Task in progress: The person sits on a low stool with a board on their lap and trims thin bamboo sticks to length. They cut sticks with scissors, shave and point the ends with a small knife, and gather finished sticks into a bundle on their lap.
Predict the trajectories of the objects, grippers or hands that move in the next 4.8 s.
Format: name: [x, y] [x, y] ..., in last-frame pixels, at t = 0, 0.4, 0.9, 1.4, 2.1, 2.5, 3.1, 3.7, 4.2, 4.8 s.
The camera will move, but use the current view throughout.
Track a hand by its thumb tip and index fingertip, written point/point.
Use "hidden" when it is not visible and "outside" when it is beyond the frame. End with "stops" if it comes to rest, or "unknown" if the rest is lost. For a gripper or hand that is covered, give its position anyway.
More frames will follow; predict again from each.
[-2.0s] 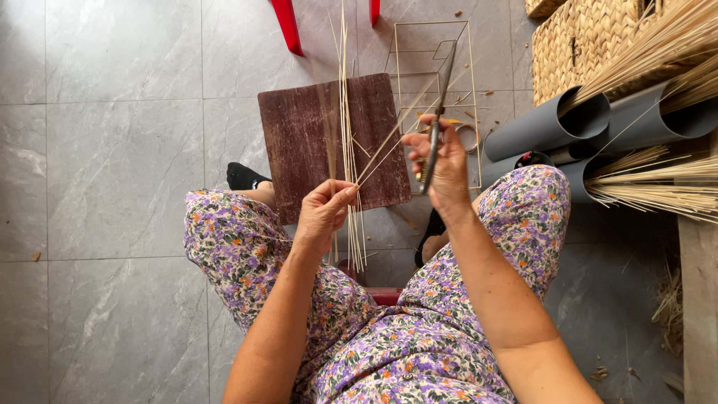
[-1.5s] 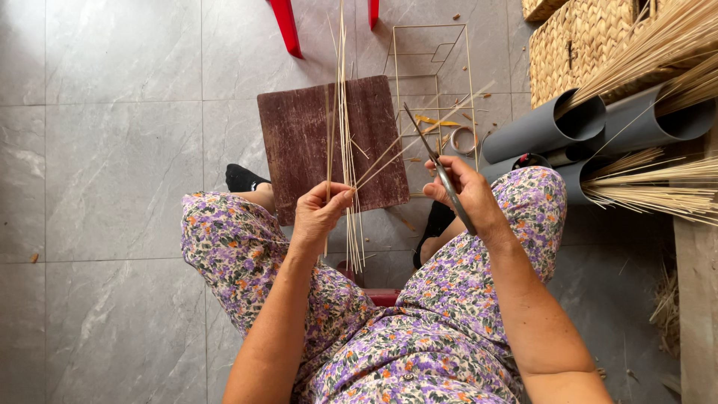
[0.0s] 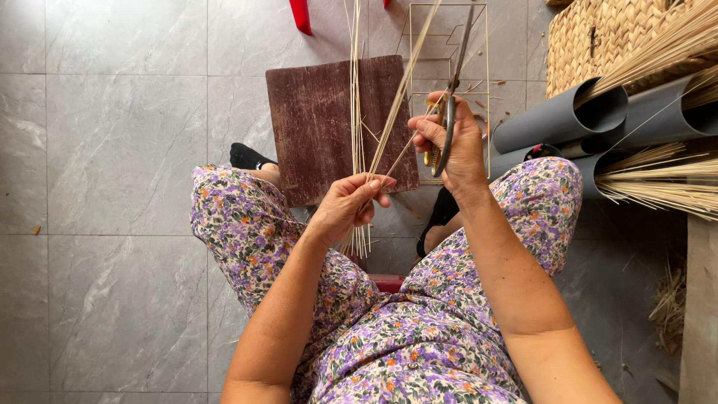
large metal scissors: [450, 95] [449, 112] [451, 109] [521, 96] [524, 127] [618, 125] [617, 145] [611, 148] [508, 188] outside
small bunch of thin bamboo sticks: [389, 126] [381, 122] [379, 122] [337, 118] [422, 124] [417, 113] [271, 148] [420, 186] [445, 156] [436, 139]
left hand: [376, 180]/[391, 182] [374, 177]/[383, 179] [368, 174]/[376, 180] [340, 161]/[348, 165] [406, 199]/[408, 209] [385, 206]/[389, 215] [316, 184]/[324, 186] [413, 230]/[424, 236] [422, 225]/[433, 233] [390, 200]/[404, 203]
right hand: [423, 121]/[433, 98] [418, 129]/[430, 113] [417, 128]/[432, 110] [480, 108]/[500, 91] [482, 142]/[502, 120] [553, 138]/[586, 117] [589, 130]/[621, 116] [549, 153]/[580, 136] [475, 197]/[491, 175] outside

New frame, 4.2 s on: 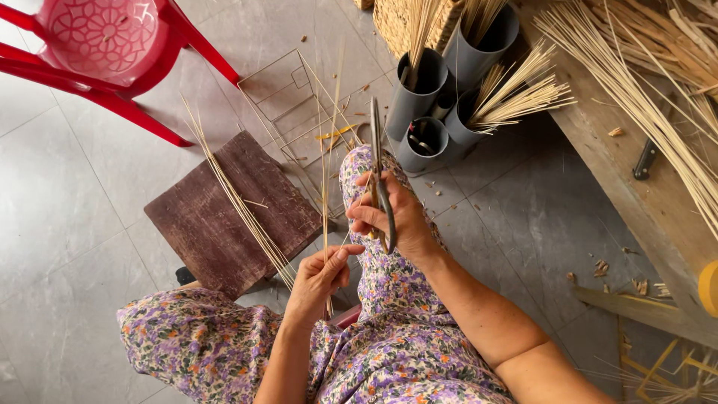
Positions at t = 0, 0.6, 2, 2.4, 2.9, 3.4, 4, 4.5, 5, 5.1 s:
large metal scissors: [378, 185] [640, 84] [355, 167] [422, 85] [405, 93] [398, 100] [396, 98] [383, 106] [549, 169] [599, 196]
small bunch of thin bamboo sticks: [326, 185] [317, 174] [348, 190] [384, 138] [378, 140] [372, 146] [371, 155] [358, 164] [281, 168] [269, 162]
left hand: [343, 252]/[360, 252] [310, 246]/[327, 239] [332, 251]/[336, 250] [289, 266]/[293, 262] [323, 236]/[311, 220] [295, 237]/[293, 243] [274, 240]/[283, 224] [321, 257]/[341, 259] [275, 260]/[290, 259] [268, 258]/[282, 258]
right hand: [355, 209]/[360, 183] [605, 82]/[637, 64] [334, 199]/[345, 177] [392, 100]/[411, 80] [378, 116]/[396, 91] [374, 120]/[389, 98] [374, 120]/[385, 96] [365, 124]/[375, 99] [525, 179]/[547, 164] [574, 206]/[604, 195]

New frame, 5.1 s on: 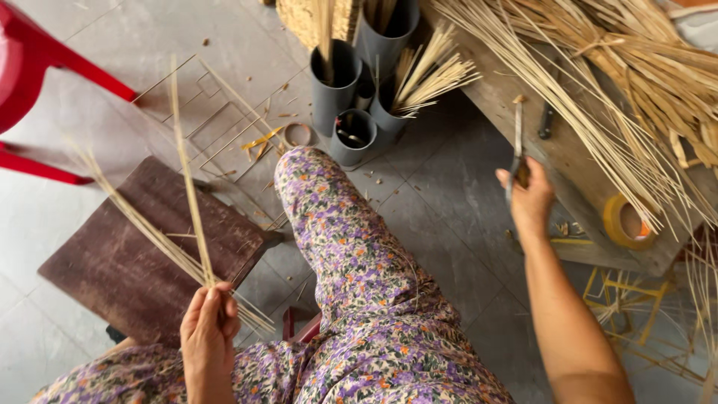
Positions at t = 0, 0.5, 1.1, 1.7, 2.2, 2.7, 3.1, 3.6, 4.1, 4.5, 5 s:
large metal scissors: [517, 159] [574, 165] [589, 175] hidden hidden hidden hidden hidden hidden hidden hidden
small black-handled knife: [549, 107] [549, 107] [549, 106] [497, 157] [279, 246] [282, 235] [284, 302] [289, 303] [309, 228] [294, 292] [281, 266]
small bunch of thin bamboo sticks: [188, 185] [170, 179] [184, 188] [211, 206] [252, 207] [256, 191] [239, 189] [228, 193] [241, 196] [240, 189] [261, 204]
left hand: [211, 290]/[227, 285] [206, 287]/[224, 281] [219, 294]/[235, 286] [250, 287]/[264, 272] [268, 286]/[276, 277] [249, 289]/[257, 277] [234, 294]/[231, 279] [224, 302]/[216, 286] [221, 307]/[223, 291] [228, 308]/[233, 289] [245, 319]/[265, 320]
right hand: [499, 172]/[521, 157] [569, 171]/[585, 150] [540, 123]/[557, 103] [495, 185]/[494, 168] [281, 266]/[272, 252] [294, 222]/[272, 214] [291, 294]/[247, 252] [282, 285]/[240, 250] [303, 195]/[269, 156] [283, 271]/[249, 239] [272, 249]/[250, 233]

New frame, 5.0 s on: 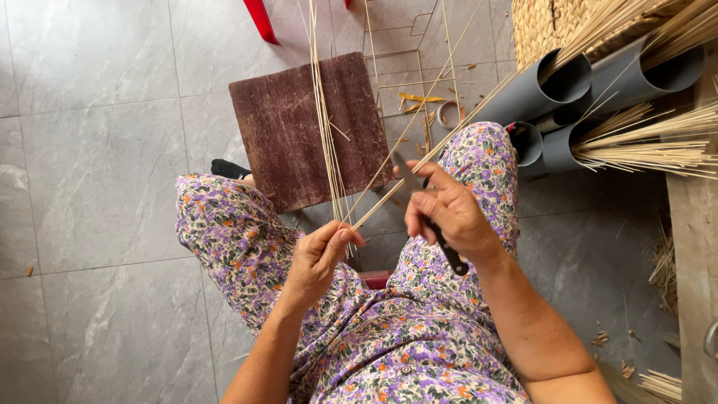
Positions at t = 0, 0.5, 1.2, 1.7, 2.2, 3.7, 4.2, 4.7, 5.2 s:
small black-handled knife: [426, 213] [541, 142] [419, 217] [444, 167] [447, 169] [477, 152] [536, 131] [482, 154] [605, 161]
small bunch of thin bamboo sticks: [432, 151] [406, 180] [397, 160] [403, 158] [408, 160] [415, 169] [403, 185] [425, 218] [376, 200]
left hand: [349, 231]/[358, 244] [321, 244]/[333, 257] [328, 236]/[340, 247] [346, 229]/[357, 240] [329, 226]/[346, 228] [334, 238]/[345, 251] [330, 240]/[339, 253] [342, 259]/[341, 277] [317, 244]/[325, 259]
right hand: [417, 194]/[404, 168] [547, 108]/[540, 85] [413, 196]/[403, 173] [433, 141]/[426, 140] [437, 139]/[429, 140] [496, 122]/[464, 118] [551, 97]/[527, 104] [482, 130]/[459, 113] [641, 120]/[621, 124]

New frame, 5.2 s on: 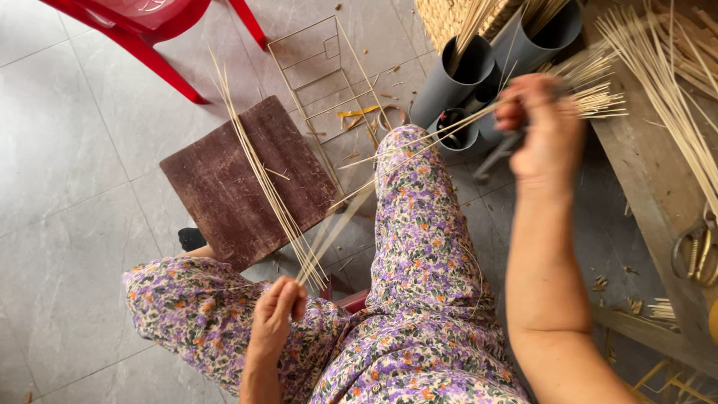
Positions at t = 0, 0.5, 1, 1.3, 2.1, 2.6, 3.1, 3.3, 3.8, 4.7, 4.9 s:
small black-handled knife: [522, 129] [660, 147] [601, 127] [644, 130] [652, 143] [602, 133] [602, 130] [576, 133] [490, 197] [560, 122] [535, 135]
small bunch of thin bamboo sticks: [337, 224] [318, 197] [315, 197] [318, 198] [318, 199] [319, 197] [325, 193] [323, 193] [363, 168] [573, 117] [558, 119]
single long bamboo stick: [494, 110] [650, 118] [621, 97] [639, 101] [634, 116] [619, 104] [610, 102] [590, 106] [600, 81] stops
left hand: [291, 285]/[304, 296] [281, 272]/[295, 284] [280, 275]/[295, 286] [284, 273]/[299, 284] [285, 274]/[300, 284] [284, 273]/[299, 284] [290, 269]/[305, 280] [290, 269]/[305, 280] [325, 251]/[339, 262] [302, 243]/[304, 233] [290, 241]/[289, 230]
right hand: [536, 85]/[523, 92] [669, 110]/[665, 112] [602, 91]/[598, 93] [644, 98]/[639, 98] [646, 113]/[637, 115] [606, 99]/[601, 98] [606, 94]/[601, 93] [573, 100]/[568, 100] [472, 177]/[464, 174] [546, 102]/[542, 102] [522, 118]/[524, 115]

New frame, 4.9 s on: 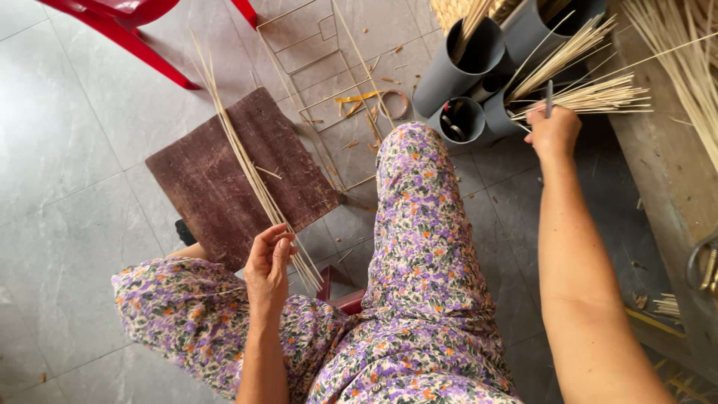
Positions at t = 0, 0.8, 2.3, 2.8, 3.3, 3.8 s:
small black-handled knife: [546, 126] [373, 222] [354, 199] [443, 181] [449, 209] [457, 242]
dark brown square wooden stool: [242, 177] [242, 177] [244, 179] [325, 176] [378, 181] [389, 185]
bundle of long thin bamboo sticks: [251, 172] [266, 173] [254, 158] [256, 149] [344, 112] [372, 144]
left hand: [284, 240]/[284, 228] [309, 225]/[267, 212] [279, 201]/[287, 194] [294, 211]/[302, 206] [350, 188]/[358, 172] [310, 234]/[319, 230]
right hand: [534, 107]/[536, 103] [351, 194]/[345, 197] [305, 178]/[321, 185] [376, 148]/[396, 163] [448, 132]/[449, 142] [443, 207]/[430, 195]

